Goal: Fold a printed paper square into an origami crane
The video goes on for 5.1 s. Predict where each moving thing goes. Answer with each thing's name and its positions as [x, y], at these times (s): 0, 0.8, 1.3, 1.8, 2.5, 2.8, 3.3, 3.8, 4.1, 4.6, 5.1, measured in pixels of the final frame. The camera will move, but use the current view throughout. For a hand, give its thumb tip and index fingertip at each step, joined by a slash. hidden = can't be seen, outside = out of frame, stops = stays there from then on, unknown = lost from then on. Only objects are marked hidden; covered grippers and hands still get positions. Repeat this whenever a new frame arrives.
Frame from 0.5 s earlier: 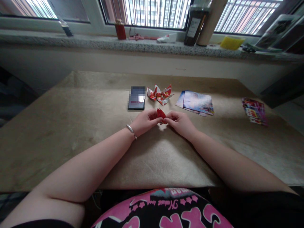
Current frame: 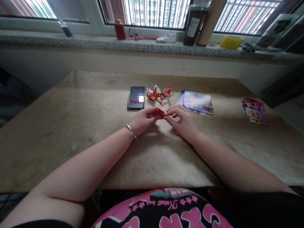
red printed folded paper: [160, 113] [160, 117] [162, 117] [163, 118] [162, 117] [161, 116] [161, 116] [160, 117] [160, 120] [160, 117] [160, 116]

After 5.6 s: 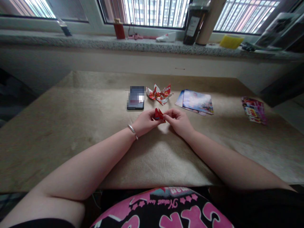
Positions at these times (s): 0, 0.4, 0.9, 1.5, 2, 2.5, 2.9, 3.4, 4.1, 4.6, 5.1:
red printed folded paper: [159, 115] [156, 112] [157, 116] [159, 116] [161, 123] [160, 125] [159, 127] [160, 124] [159, 123] [159, 122] [158, 121]
left hand: [167, 122]/[163, 120] [163, 115]/[159, 115] [162, 112]/[157, 115] [163, 116]/[161, 116] [164, 123]/[163, 125] [164, 124]/[161, 127] [165, 126]/[161, 129] [167, 123]/[163, 124] [166, 121]/[162, 121] [165, 119]/[162, 119] [164, 118]/[161, 119]
right hand: [162, 116]/[164, 116] [160, 119]/[162, 119] [160, 121]/[163, 122] [163, 118]/[164, 116] [165, 119]/[166, 115] [165, 120]/[166, 117] [164, 124]/[166, 123] [168, 122]/[167, 123] [166, 120]/[166, 121] [164, 120]/[165, 120] [163, 120]/[165, 122]

